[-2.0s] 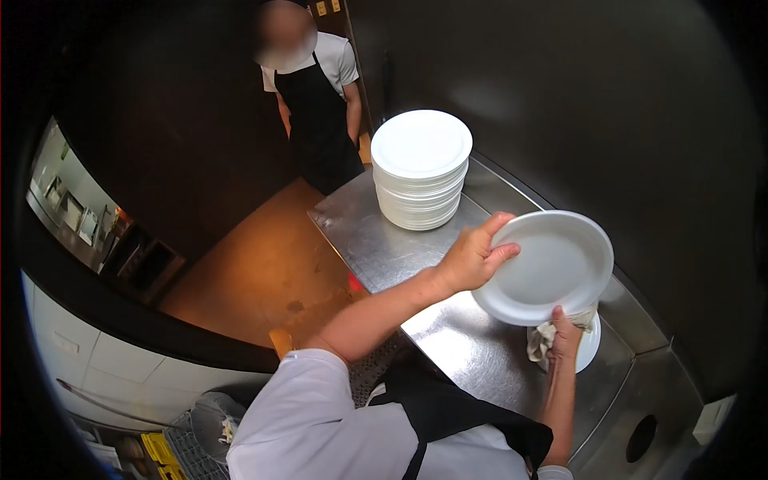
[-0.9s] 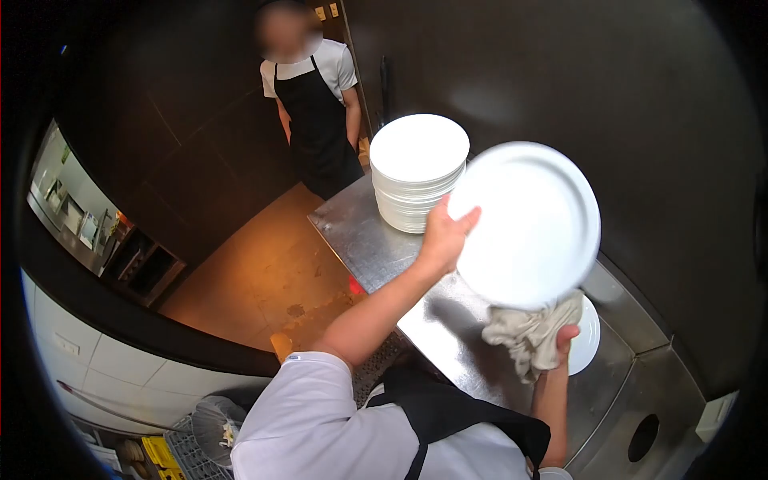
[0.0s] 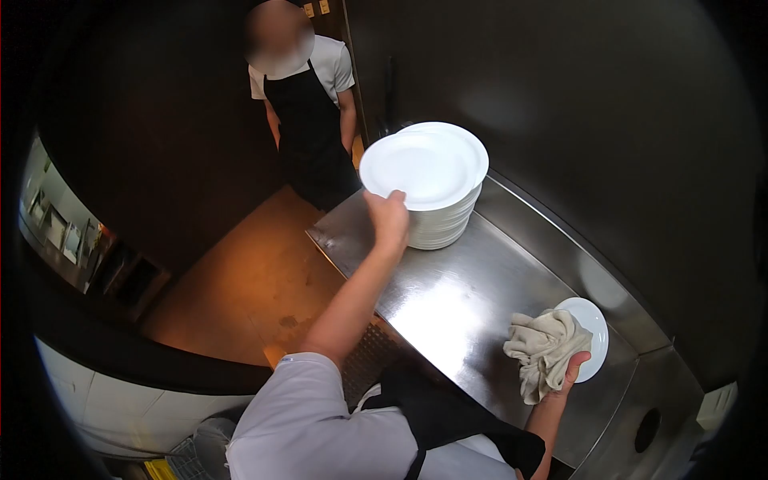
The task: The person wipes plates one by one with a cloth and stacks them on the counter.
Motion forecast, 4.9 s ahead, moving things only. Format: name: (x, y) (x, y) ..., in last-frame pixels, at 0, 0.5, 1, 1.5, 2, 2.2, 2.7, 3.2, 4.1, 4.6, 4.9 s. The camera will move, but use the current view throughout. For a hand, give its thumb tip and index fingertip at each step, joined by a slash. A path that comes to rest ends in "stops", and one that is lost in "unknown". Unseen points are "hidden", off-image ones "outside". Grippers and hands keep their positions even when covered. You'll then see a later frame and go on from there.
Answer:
beige cloth: (546, 349) (544, 352) (545, 359) (548, 359) (551, 360) (547, 354) (524, 284) (481, 281) (522, 277) (482, 320) (519, 232)
white plate: (418, 169) (431, 152) (376, 162) stops
white plate: (586, 332) (586, 332) (543, 321) (515, 304) (496, 304) (505, 312) (494, 279) (496, 237) (469, 251) (472, 254) (470, 304)
left hand: (399, 191)/(381, 177) (426, 174)/(380, 164) (521, 291)/(518, 277) (495, 281)/(490, 267) (483, 285)/(485, 278) (490, 289)/(491, 284) (464, 255)/(476, 252) (451, 229)/(463, 219) (433, 220)/(443, 220) (452, 228)/(455, 231) (465, 258)/(468, 262)
right hand: (591, 355)/(563, 317) (592, 364)/(570, 326) (585, 381)/(573, 343) unknown

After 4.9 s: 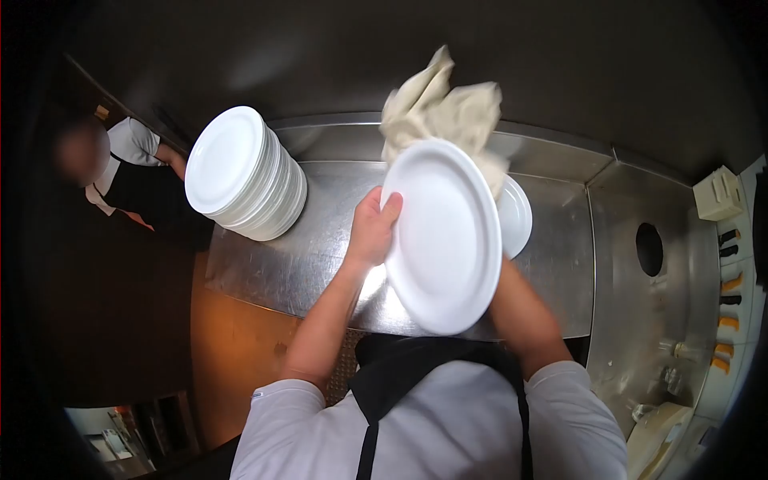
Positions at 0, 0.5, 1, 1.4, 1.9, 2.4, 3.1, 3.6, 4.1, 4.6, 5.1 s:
beige cloth: (444, 115) (468, 137) (491, 160) (487, 182) (425, 221) (407, 245) (433, 249) (564, 238) (585, 249) (526, 181) (496, 138)
white plate: (440, 235) (413, 197) (391, 144) (392, 146) (363, 153) (201, 192) (221, 161) (225, 155) stops
white plate: (512, 216) (512, 216) (512, 216) (512, 216) (512, 216) (512, 216) (512, 216) (512, 216) (537, 200) (604, 206) (628, 183)
left hand: (397, 192)/(405, 193) (374, 181)/(385, 183) (325, 162)/(327, 150) (331, 165)/(333, 153) (321, 188)/(316, 175) (179, 230)/(184, 224) (202, 195)/(194, 208) (423, 201)/(409, 199) (445, 196)/(429, 190) (490, 195)/(485, 184) (432, 158)/(422, 142)
right hand: (451, 159)/(445, 144) (416, 212)/(420, 182) (469, 146)/(469, 140) (454, 163)/(450, 160) (391, 209)/(389, 207) (395, 237)/(394, 225) (426, 241)/(428, 226) (575, 227)/(570, 213) (606, 243)/(595, 226) (490, 207)/(505, 175) (442, 192)/(454, 153)

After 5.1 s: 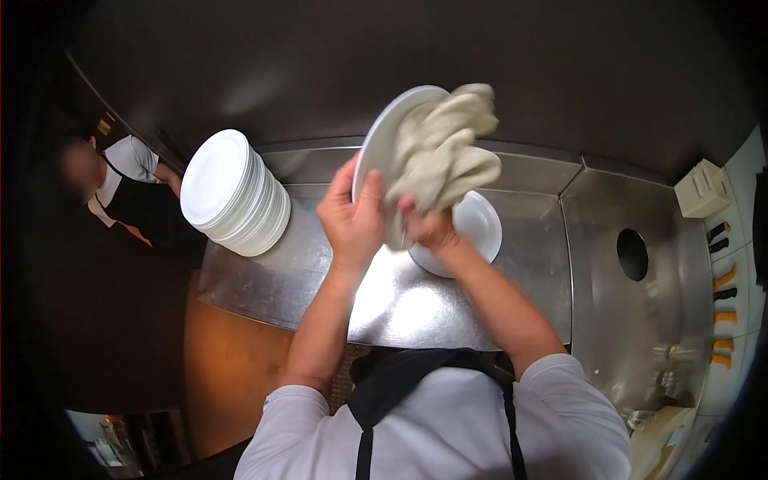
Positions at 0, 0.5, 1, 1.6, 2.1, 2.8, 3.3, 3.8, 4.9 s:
beige cloth: (444, 151) (416, 205) (455, 173) (477, 137) (469, 182) (469, 182) (426, 120) (490, 211) (509, 219)
white plate: (396, 146) (371, 152) (357, 165) (413, 234) (382, 180) (379, 222) (350, 261) (191, 204) (199, 170)
white plate: (468, 232) (468, 232) (468, 232) (468, 232) (468, 232) (468, 232) (468, 232) (468, 232) (381, 202)
left hand: (375, 171)/(369, 158) (332, 171)/(332, 162) (302, 181)/(307, 169) (369, 209)/(367, 202) (329, 160)/(319, 152) (343, 229)/(346, 208) (321, 244)/(320, 227) (173, 227)/(169, 222) (378, 215)/(362, 215)
right hand: (395, 203)/(408, 167) (398, 236)/(414, 177) (426, 222)/(429, 192) (474, 162)/(449, 164) (430, 192)/(433, 181) (432, 210)/(435, 182) (444, 133)/(457, 101) (508, 197)/(502, 178) (538, 211)/(528, 191)

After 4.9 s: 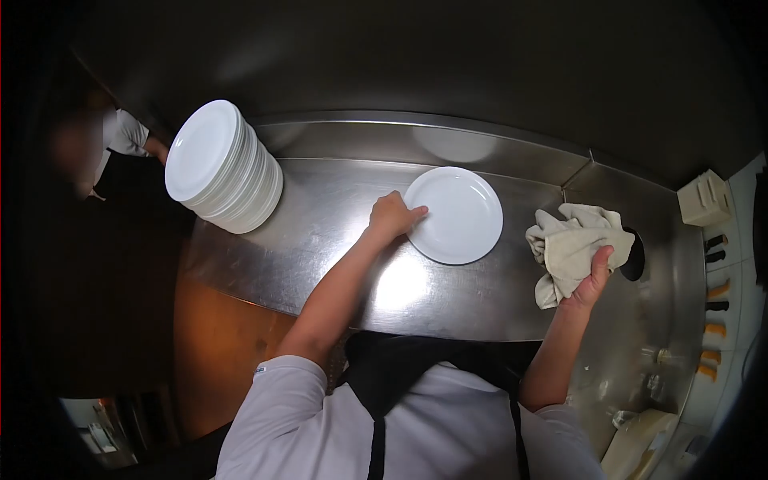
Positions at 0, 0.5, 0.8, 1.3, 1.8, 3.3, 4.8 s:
beige cloth: (576, 247) (538, 248) (498, 138) (364, 142) (388, 206) (400, 177) (446, 189)
white plate: (452, 215) (460, 207) (445, 210) (360, 148) (245, 183) (350, 235) (345, 220)
left hand: (419, 211)/(399, 208) (428, 205)/(424, 195) (415, 194)/(420, 182) (331, 162)/(340, 151) (271, 162)/(286, 150) (364, 216)/(378, 227) (324, 216)/(317, 197)
right hand: (611, 250)/(594, 220) (547, 249)/(546, 230) (449, 159)/(456, 142) (350, 214)/(362, 165) (404, 205)/(399, 176) (368, 225)/(373, 205) (406, 210)/(418, 182)

